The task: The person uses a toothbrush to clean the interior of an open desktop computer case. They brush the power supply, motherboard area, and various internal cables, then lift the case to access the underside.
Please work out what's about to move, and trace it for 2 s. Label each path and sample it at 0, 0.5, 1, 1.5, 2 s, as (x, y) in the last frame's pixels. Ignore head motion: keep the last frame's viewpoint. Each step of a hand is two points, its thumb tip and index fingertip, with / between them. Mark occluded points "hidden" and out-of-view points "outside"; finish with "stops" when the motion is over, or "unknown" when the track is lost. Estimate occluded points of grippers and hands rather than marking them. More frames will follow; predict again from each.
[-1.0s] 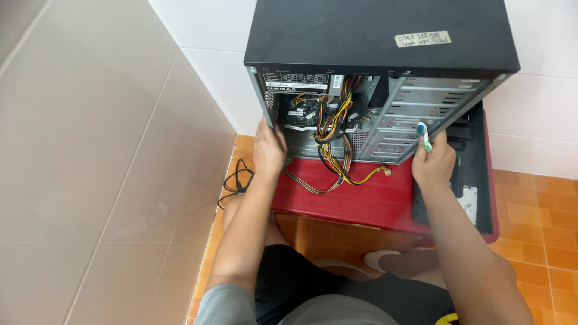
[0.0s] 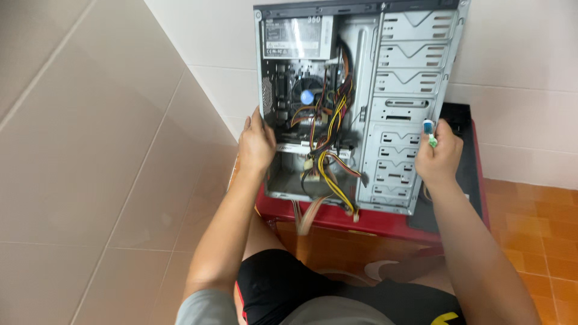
open desktop computer case: (354, 108) (346, 135) (346, 143) stops
green and white toothbrush: (431, 136) (432, 134) (424, 130) (421, 128) (432, 125)
left hand: (266, 127)/(260, 108) (266, 140)/(262, 126) (272, 137)/(270, 131) (276, 134)/(273, 129) (284, 124)/(269, 117)
right hand: (429, 126)/(431, 145) (426, 134)/(426, 156) (416, 137)/(415, 154) (414, 135)/(413, 152) (422, 131)/(417, 146)

